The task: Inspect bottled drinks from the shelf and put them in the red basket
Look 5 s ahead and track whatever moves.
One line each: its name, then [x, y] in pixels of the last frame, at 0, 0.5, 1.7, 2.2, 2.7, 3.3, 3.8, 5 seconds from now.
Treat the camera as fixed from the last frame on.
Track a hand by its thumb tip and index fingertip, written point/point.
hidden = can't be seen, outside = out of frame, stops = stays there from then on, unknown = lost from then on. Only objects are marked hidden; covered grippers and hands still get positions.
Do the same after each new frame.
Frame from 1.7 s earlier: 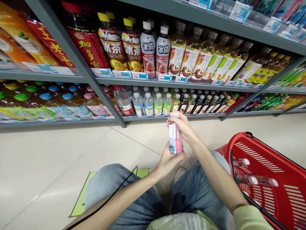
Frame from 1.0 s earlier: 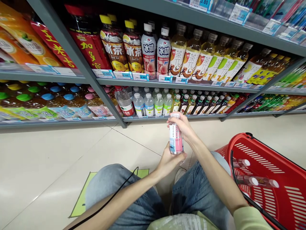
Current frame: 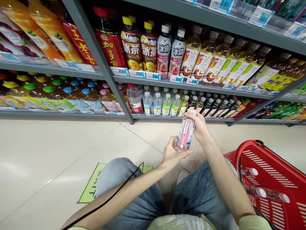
clear bottle with pink and blue label: [185, 132] [187, 148] [183, 148] [183, 148] [183, 148] [183, 146] [181, 146] [183, 150]
left hand: [194, 151]/[183, 140] [187, 155]/[198, 161] [184, 153]/[194, 159] [184, 154]/[193, 159] [183, 154]/[193, 158] [181, 152]/[189, 156] [181, 148]/[189, 153] [179, 149]/[189, 160]
right hand: [185, 113]/[187, 111] [182, 121]/[184, 122] [177, 121]/[180, 122] [178, 121]/[180, 122] [177, 121]/[179, 121] [176, 121]/[177, 120] [171, 130]/[173, 124] [173, 124]/[174, 126]

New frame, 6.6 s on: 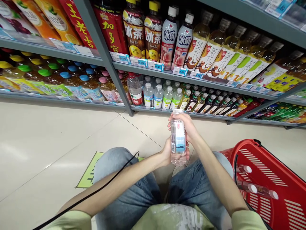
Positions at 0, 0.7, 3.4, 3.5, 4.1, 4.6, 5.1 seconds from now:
clear bottle with pink and blue label: [178, 138] [178, 139] [173, 130] [175, 129] [184, 121] [181, 125] [181, 125]
right hand: [173, 116]/[172, 116] [171, 117]/[170, 117] [167, 123]/[176, 108] [165, 123]/[174, 111] [185, 111]/[184, 110] [179, 112]/[181, 114] [179, 112]/[181, 115]

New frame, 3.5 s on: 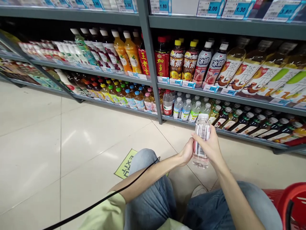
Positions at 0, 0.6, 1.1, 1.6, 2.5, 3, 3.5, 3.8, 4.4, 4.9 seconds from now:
clear bottle with pink and blue label: [202, 141] [213, 134] [209, 138] [209, 139] [210, 139] [210, 138] [212, 139] [213, 138] [222, 141] [220, 138]
left hand: [196, 136]/[206, 139] [214, 159]/[210, 145] [209, 156]/[206, 145] [210, 157]/[206, 146] [210, 157]/[206, 146] [210, 156]/[206, 145] [213, 153]/[208, 141] [216, 157]/[214, 141] [214, 163]/[217, 137] [213, 158]/[215, 135]
right hand: [193, 134]/[202, 124] [215, 124]/[214, 124] [208, 125]/[210, 128] stops

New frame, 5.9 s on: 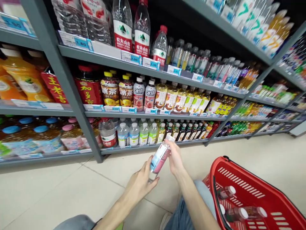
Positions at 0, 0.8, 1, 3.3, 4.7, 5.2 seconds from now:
clear bottle with pink and blue label: [160, 158] [157, 152] [153, 155] [219, 68] hidden hidden
left hand: [155, 176]/[154, 157] [137, 167]/[146, 150] [142, 166]/[143, 150] unknown
right hand: [166, 140]/[164, 142] [154, 150]/[163, 139] [145, 158]/[155, 146] [213, 72]/[219, 71] [202, 107]/[202, 106] [184, 141]/[183, 135]

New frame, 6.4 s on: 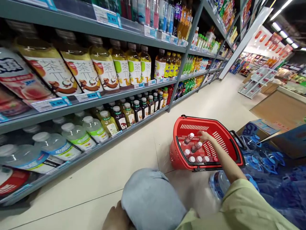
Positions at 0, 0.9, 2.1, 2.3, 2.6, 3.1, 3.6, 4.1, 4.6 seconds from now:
clear bottle with yellow and blue label: [196, 148] [196, 145] hidden hidden outside [48, 224] [58, 204] [59, 221] [63, 215]
right hand: [195, 132]/[195, 131] [194, 144]/[195, 144] unknown

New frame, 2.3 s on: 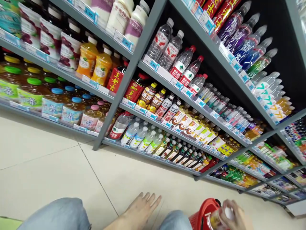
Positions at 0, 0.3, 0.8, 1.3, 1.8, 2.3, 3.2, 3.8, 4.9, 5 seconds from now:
clear bottle with yellow and blue label: hidden [184, 184] [167, 173] [163, 168] [166, 176] [165, 176] [167, 175] stops
left hand: [145, 224]/[161, 199] [158, 201]/[163, 172] [161, 196]/[161, 177] [161, 198]/[154, 192] [167, 217]/[162, 206] [167, 211]/[160, 202] [167, 212]/[160, 203] [169, 209]/[161, 204] stops

